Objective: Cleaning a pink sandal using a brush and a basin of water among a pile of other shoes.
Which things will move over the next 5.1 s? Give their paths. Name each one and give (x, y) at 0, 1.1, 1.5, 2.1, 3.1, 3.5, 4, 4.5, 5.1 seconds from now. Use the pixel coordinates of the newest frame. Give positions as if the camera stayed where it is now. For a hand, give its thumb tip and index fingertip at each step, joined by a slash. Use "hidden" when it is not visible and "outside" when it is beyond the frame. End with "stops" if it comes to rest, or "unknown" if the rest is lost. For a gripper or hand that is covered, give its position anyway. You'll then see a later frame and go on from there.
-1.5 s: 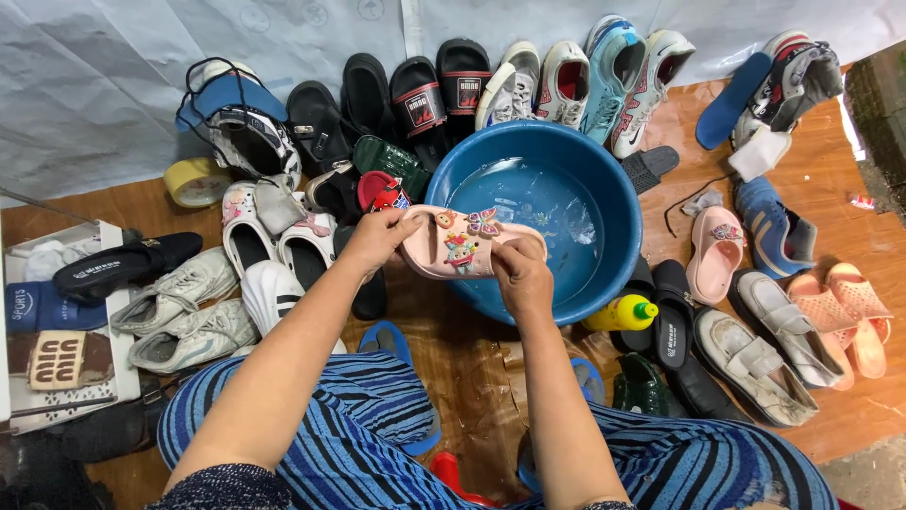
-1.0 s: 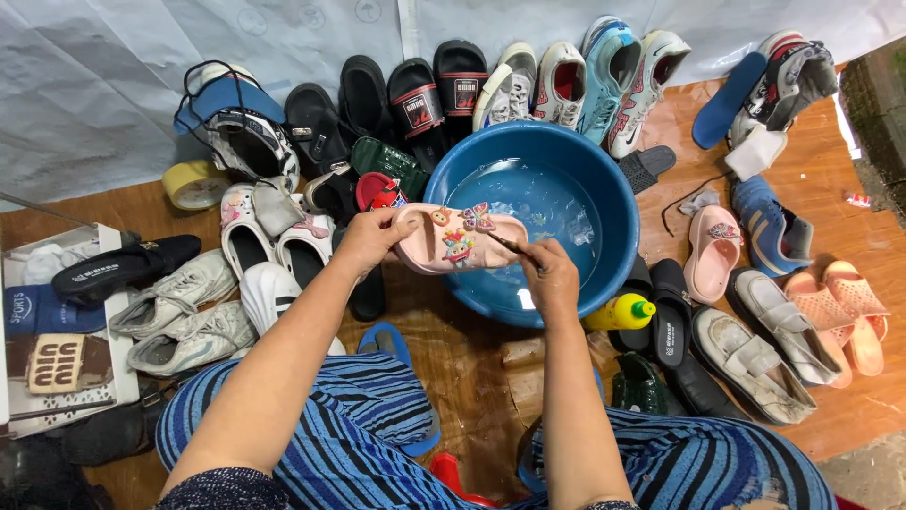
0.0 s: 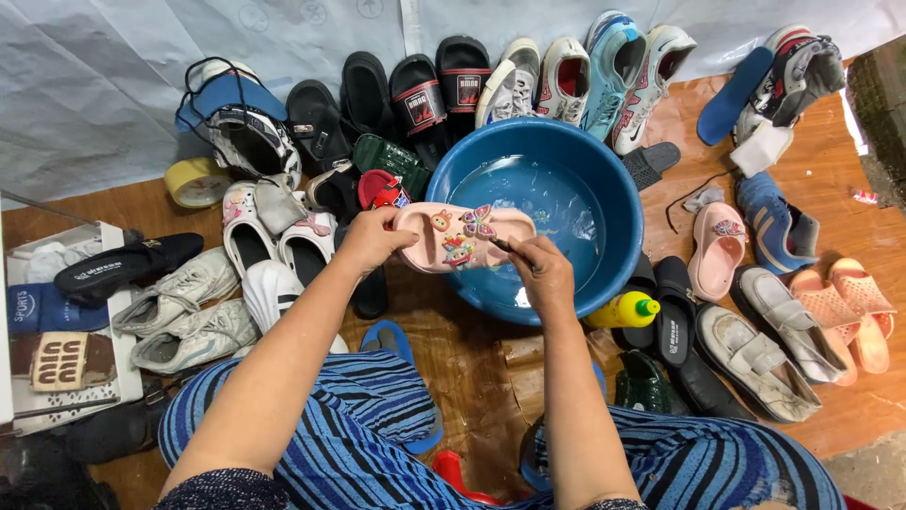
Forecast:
pink sandal with charms: (463, 237) (462, 245) (464, 241) (467, 249) (463, 249) (447, 236) (434, 232) (440, 215) (439, 227)
black toothbrush: (512, 252) (435, 247) (435, 246) (434, 245) (438, 245) (521, 247) (518, 243) (501, 248) (524, 236)
left hand: (417, 238)/(410, 217) (431, 248)/(421, 224) (430, 246)/(420, 220) (434, 254)/(424, 227) (431, 252)/(422, 227) (408, 238)/(399, 215) (393, 231)/(382, 211) (396, 220)/(383, 200) (391, 223)/(380, 211)
right hand: (508, 254)/(507, 244) (485, 270)/(477, 269) (498, 266)/(490, 251) (488, 266)/(488, 270) (489, 269)/(486, 263) (536, 267)/(532, 253) (535, 268)/(530, 252) (526, 271)/(520, 257) (541, 260)/(538, 245)

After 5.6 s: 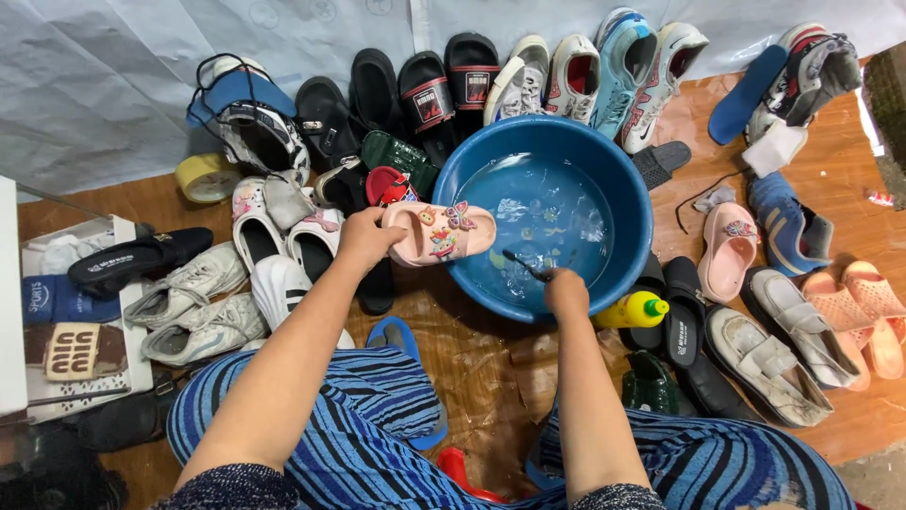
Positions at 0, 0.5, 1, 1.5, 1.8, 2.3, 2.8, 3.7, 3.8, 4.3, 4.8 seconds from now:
pink sandal with charms: (439, 234) (463, 248) (469, 244) (464, 239) (446, 233) (427, 233) (426, 234) (430, 233) (430, 235) (454, 250) (457, 246)
black toothbrush: (528, 265) (437, 234) (441, 235) (497, 242) (530, 246) (513, 252) (498, 257) (497, 260) (489, 257) (429, 234) (436, 231)
left hand: (402, 231)/(390, 214) (433, 241)/(421, 224) (436, 241)/(425, 218) (428, 237)/(416, 214) (408, 229)/(396, 211) (396, 224)/(382, 210) (391, 228)/(381, 212) (392, 227)/(385, 211) (394, 228)/(386, 211) (420, 241)/(412, 222) (426, 238)/(416, 218)
right hand: (553, 280)/(543, 277) (491, 258)/(483, 249) (497, 258)/(489, 246) (495, 264)/(488, 251) (553, 264)/(548, 250) (537, 271)/(529, 262) (516, 274)/(508, 264) (521, 273)/(513, 264) (513, 271)/(505, 260) (477, 263)/(475, 253) (485, 257)/(479, 246)

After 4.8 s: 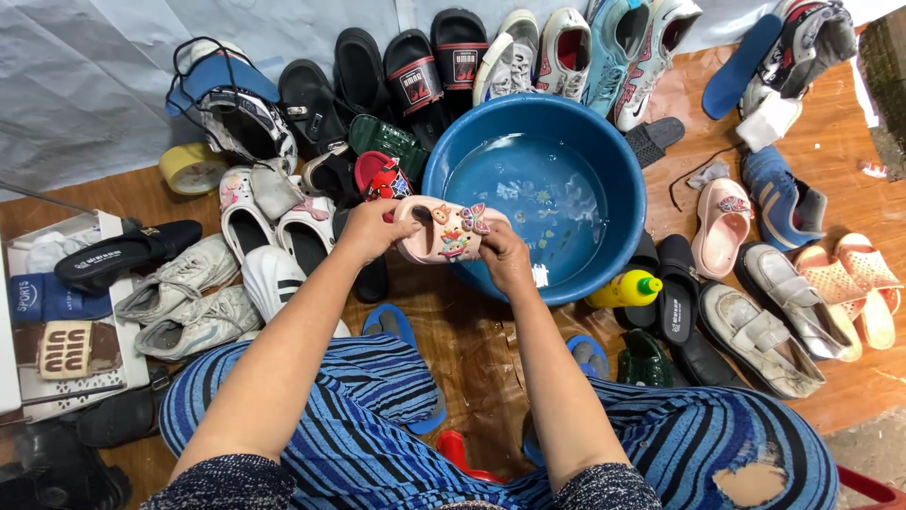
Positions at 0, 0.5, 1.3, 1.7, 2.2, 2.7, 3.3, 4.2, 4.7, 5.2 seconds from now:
pink sandal with charms: (449, 231) (436, 210) (441, 213) (430, 220) (419, 223) (419, 223) (421, 223) (423, 226) (427, 225) (431, 232)
black toothbrush: (426, 217) (511, 224) (485, 241) (509, 235) (517, 256) (470, 242) (528, 259) (505, 242) (499, 236) (526, 259)
left hand: (417, 224)/(406, 204) (401, 210)/(389, 190) (402, 206)/(391, 190) (392, 212)/(382, 197) (387, 213)/(373, 205) (385, 216)/(373, 205) (386, 217)/(374, 208) (382, 219)/(372, 205) (393, 218)/(380, 208) (393, 234)/(384, 216)
right hand: (477, 241)/(470, 230) (526, 247)/(523, 232) (494, 249)/(486, 235) (526, 253)/(521, 240) (540, 262)/(536, 262) (478, 251)/(475, 239) (552, 261)/(546, 261) (524, 254)/(518, 245) (520, 253)/(517, 246) (553, 261)/(547, 262)

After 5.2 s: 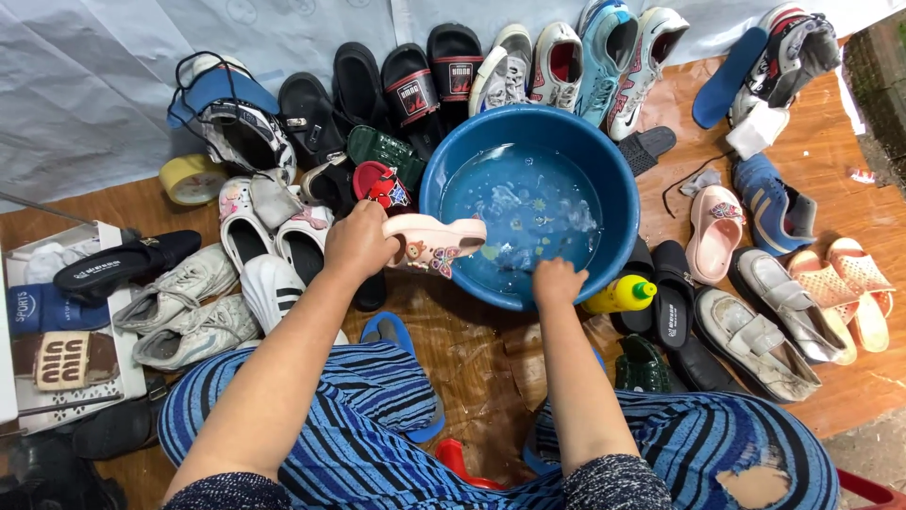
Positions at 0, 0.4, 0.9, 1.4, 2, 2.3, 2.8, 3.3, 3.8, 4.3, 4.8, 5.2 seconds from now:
black toothbrush: (522, 268) (473, 252) (467, 244) (496, 243) (492, 239) (476, 241) (497, 239) (468, 243) (481, 242) (487, 256) (476, 268) (473, 251)
left hand: (391, 243)/(383, 225) (393, 246)/(383, 229) (389, 246)/(378, 229) (382, 245)/(372, 232) (385, 248)/(373, 234) (383, 243)/(370, 234) (382, 244)/(367, 233) (379, 249)/(369, 243) (378, 248)/(365, 242) (373, 234)/(358, 231) (373, 235)/(361, 229) (372, 228)/(366, 217)
right hand: (549, 269)/(544, 270) (490, 265)/(481, 249) (489, 269)/(488, 257) (505, 268)/(505, 259) (504, 264)/(503, 255) (491, 266)/(490, 257) (505, 265)/(505, 255) (484, 264)/(482, 256) (485, 267)/(489, 260) (502, 279)/(501, 270) (500, 283)/(498, 274) (493, 269)/(492, 255)

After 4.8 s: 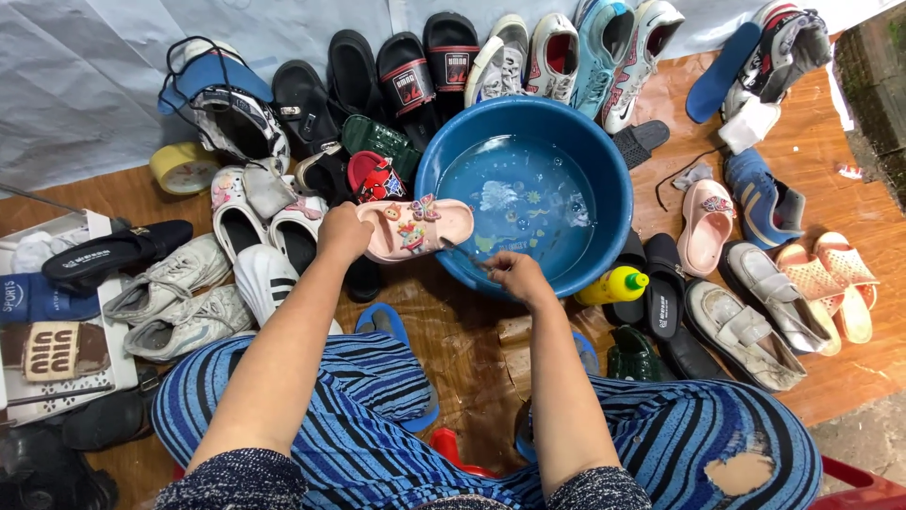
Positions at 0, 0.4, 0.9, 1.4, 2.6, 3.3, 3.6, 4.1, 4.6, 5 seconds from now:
pink sandal with charms: (412, 228) (417, 216) (423, 214) (412, 208) (439, 234) (432, 207) (445, 193) (460, 185) (439, 171) (431, 183)
black toothbrush: (470, 256) (468, 239) (468, 233) (521, 260) (412, 213) (516, 217) (509, 216) (530, 212) (520, 214) (502, 206)
left hand: (367, 222)/(355, 217) (367, 216)/(360, 205) (372, 210)/(367, 200) (373, 209)/(359, 202) (407, 220)/(400, 211) (391, 207)/(383, 190) (403, 188)/(389, 173) (411, 167)/(401, 149) (394, 152)/(387, 140) (388, 175)/(380, 161)
right hand: (495, 271)/(492, 263) (487, 257)/(486, 243) (481, 250)/(481, 234) (539, 266)/(536, 261) (476, 242)/(468, 234) (530, 240)/(527, 226) (523, 242)/(521, 227) (545, 244)/(543, 226) (533, 244)/(534, 230) (510, 235)/(511, 221)

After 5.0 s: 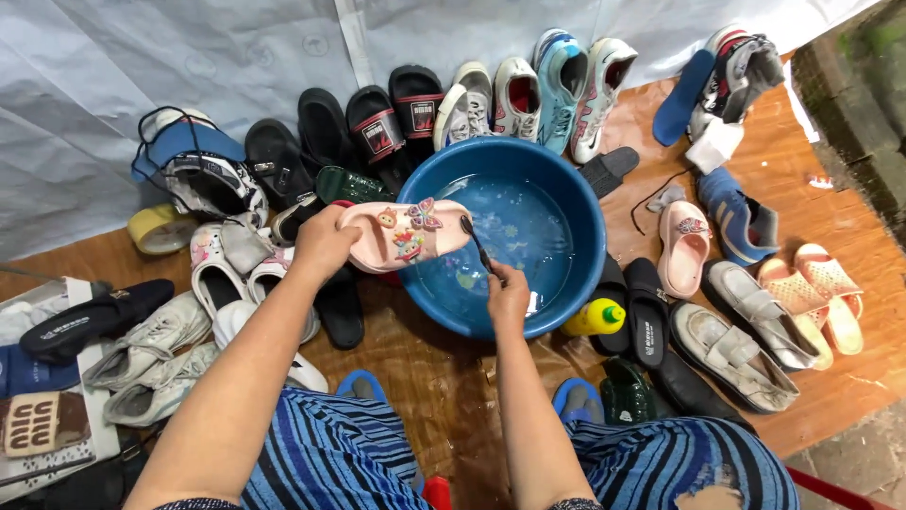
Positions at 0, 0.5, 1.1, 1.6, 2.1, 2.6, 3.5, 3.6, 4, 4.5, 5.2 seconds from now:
pink sandal with charms: (405, 234) (392, 237) (391, 250) (384, 255) (393, 262) (381, 268) (433, 241) (439, 233) (455, 240) (451, 239) (453, 215)
black toothbrush: (480, 248) (505, 255) (459, 257) (437, 256) (428, 260) (436, 257) (478, 232) (492, 229) (495, 229) (469, 233) (474, 247)
left hand: (360, 230)/(352, 217) (349, 239)/(342, 227) (350, 258)/(341, 243) (338, 266)/(327, 249) (405, 264)/(379, 229) (412, 263)/(390, 244) (416, 244)/(410, 227) (426, 239)/(414, 222) (446, 248)/(429, 231) (445, 236)/(429, 225) (432, 226)/(417, 219)
right hand: (490, 276)/(490, 262) (519, 277)/(517, 271) (462, 283)/(462, 271) (454, 282)/(453, 269) (440, 288)/(438, 276) (448, 287)/(446, 275) (485, 265)/(483, 250) (495, 264)/(494, 250) (498, 266)/(499, 250) (477, 271)/(478, 254) (478, 281)/(477, 267)

